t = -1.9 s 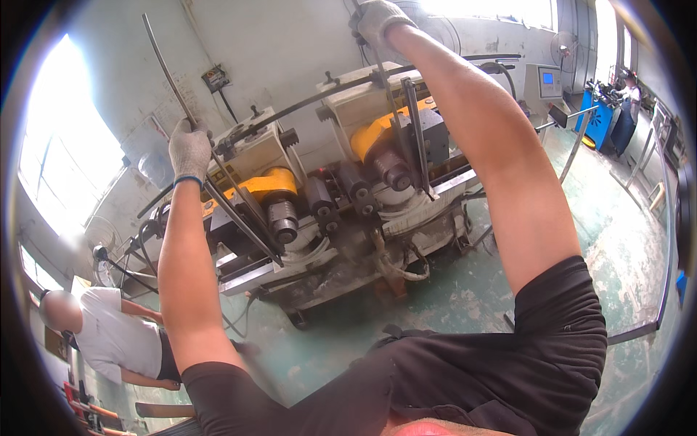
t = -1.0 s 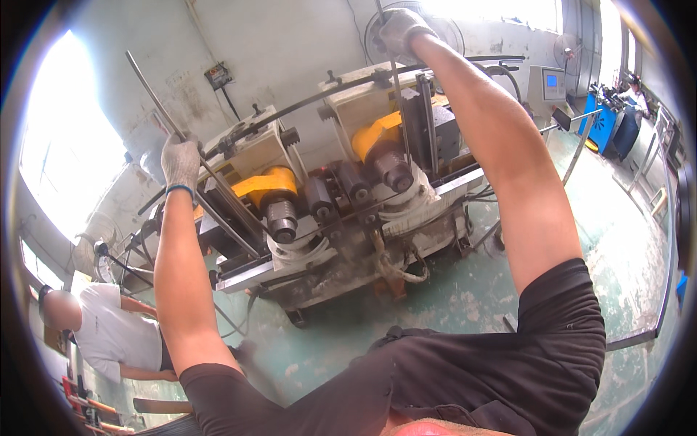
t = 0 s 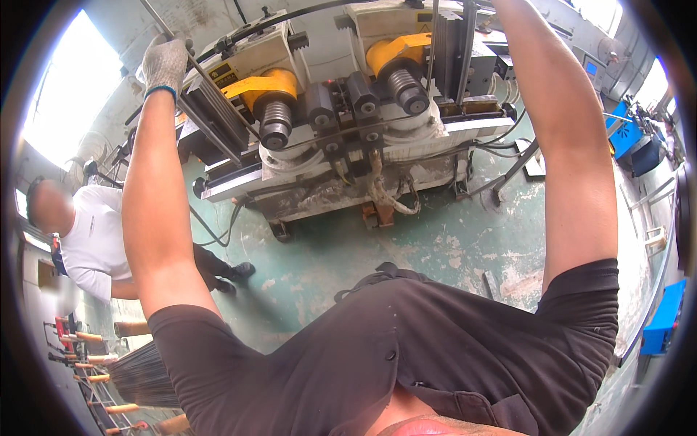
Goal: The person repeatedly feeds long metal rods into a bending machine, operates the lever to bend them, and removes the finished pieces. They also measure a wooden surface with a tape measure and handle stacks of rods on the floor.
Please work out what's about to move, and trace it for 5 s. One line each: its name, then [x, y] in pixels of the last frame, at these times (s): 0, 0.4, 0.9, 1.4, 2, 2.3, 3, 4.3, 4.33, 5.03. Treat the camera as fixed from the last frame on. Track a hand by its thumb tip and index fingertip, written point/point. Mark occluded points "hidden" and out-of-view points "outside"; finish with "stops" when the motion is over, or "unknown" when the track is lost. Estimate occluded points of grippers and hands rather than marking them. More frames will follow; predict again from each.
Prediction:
U-shaped bent metal rod: [348, 131] [354, 136] [362, 241] [391, 309] [398, 414] outside stops
left hand: [184, 33]/[185, 35] [166, 39]/[167, 45] [180, 185]/[187, 194] [280, 332]/[273, 330] [401, 371]/[396, 370] [440, 370]/[434, 369] [452, 400]/[449, 399] outside outside outside
right hand: outside outside [452, 59]/[429, 65] [442, 196]/[431, 193] [452, 332]/[435, 333] [455, 406]/[442, 412] [413, 371]/[408, 367] [277, 423]/[276, 420] [276, 422]/[276, 418] [167, 427]/[159, 420]

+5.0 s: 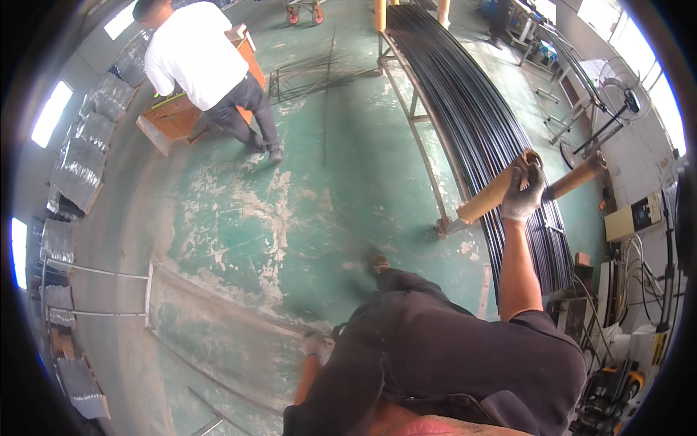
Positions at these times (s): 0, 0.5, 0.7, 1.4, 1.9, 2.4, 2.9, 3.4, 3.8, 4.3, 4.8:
left hand: [319, 332]/[319, 330] [309, 293]/[310, 294] [303, 283]/[303, 285] [237, 260]/[241, 260] [194, 232]/[196, 232] [180, 199]/[182, 201] [166, 182]/[166, 182] [157, 149]/[159, 151] [160, 116]/[161, 118] [165, 111]/[167, 111] [165, 111]/[167, 111]
right hand: [513, 169]/[529, 164] [376, 189]/[375, 184] [342, 188]/[342, 184] [323, 185]/[324, 188] [263, 165]/[269, 165] [236, 150]/[243, 151] [220, 160]/[225, 163] [199, 124]/[202, 128] [202, 136]/[205, 140] [173, 150]/[178, 155] [180, 133]/[183, 138]

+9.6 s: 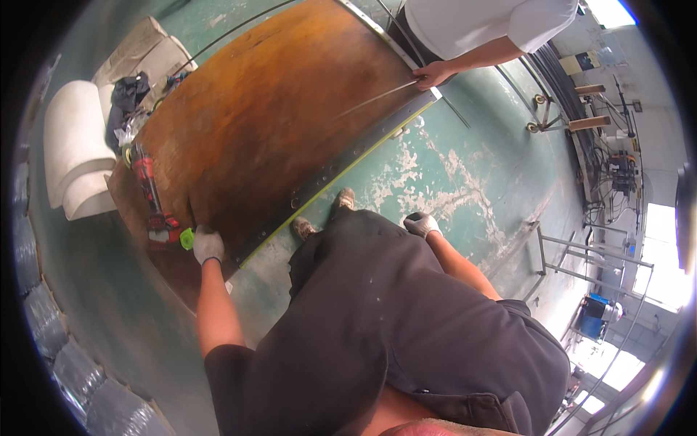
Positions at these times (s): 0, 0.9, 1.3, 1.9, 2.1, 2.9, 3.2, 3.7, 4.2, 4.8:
left hand: [213, 232]/[211, 231] [215, 232]/[211, 231] [346, 226]/[343, 222] [476, 223]/[471, 218] [499, 228]/[495, 225] [555, 205]/[551, 203] [545, 178]/[540, 175] [531, 188]/[527, 186] [562, 175]/[558, 174] [592, 167]/[589, 166]
right hand: [406, 220]/[407, 220] [413, 250]/[413, 249] [438, 243]/[435, 242] [511, 244]/[507, 243] [520, 253]/[516, 253] [544, 260]/[541, 260] [570, 230]/[569, 229] [579, 218]/[576, 220] [586, 207]/[584, 208] [597, 195]/[595, 196]

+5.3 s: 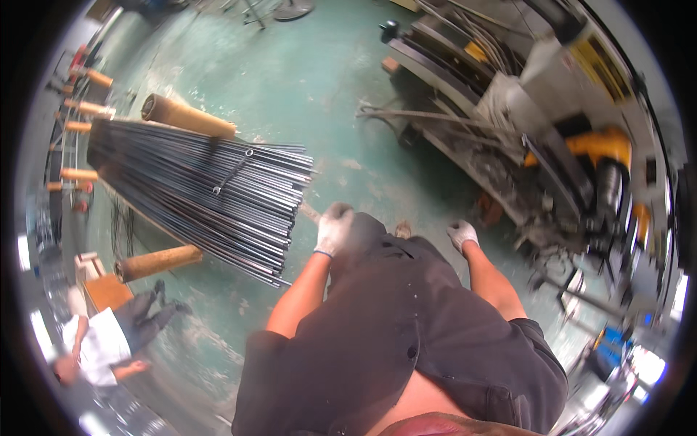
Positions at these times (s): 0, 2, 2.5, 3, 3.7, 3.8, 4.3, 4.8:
bunch of long straight metal rods: hidden hidden hidden hidden [99, 101] [98, 100] [91, 93] [91, 82]
left hand: [350, 212]/[350, 210] [144, 91]/[145, 90] [137, 98]/[139, 100] [122, 119]/[123, 118] [115, 96]/[117, 98] [110, 100]/[112, 101] [94, 96]/[95, 96] [113, 74]/[113, 74]
right hand: [449, 229]/[452, 228] [119, 15]/[117, 15] unknown

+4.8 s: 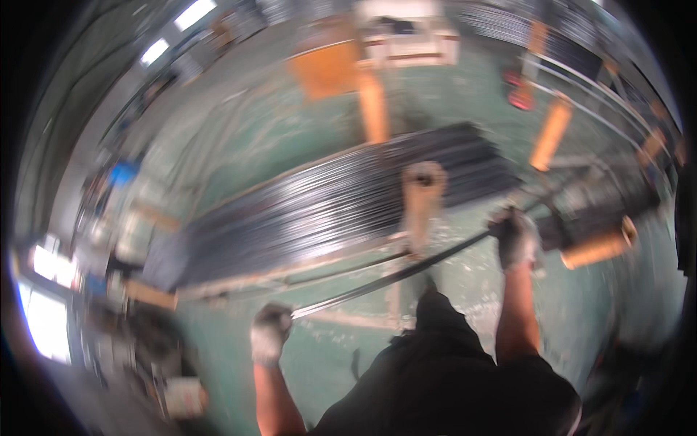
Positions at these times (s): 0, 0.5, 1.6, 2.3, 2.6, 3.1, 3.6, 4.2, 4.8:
bunch of long straight metal rods: [485, 235] [298, 218] [136, 373] [120, 397] [123, 400] [108, 379] [87, 367] [78, 338] [80, 335]
left hand: [288, 317]/[289, 316] [266, 341]/[272, 344] [214, 398]/[216, 395] [165, 390]/[167, 389] [176, 383]/[178, 381] [139, 368]/[142, 368] [79, 349]/[82, 348] [82, 332]/[84, 334] [84, 326]/[87, 329]
right hand: [516, 209]/[503, 214] [246, 189]/[245, 194] [129, 373]/[132, 374] [115, 381]/[117, 382] [108, 372]/[109, 373] [103, 355]/[103, 356] [121, 348]/[121, 349] [83, 297]/[83, 295] [96, 304]/[98, 303]

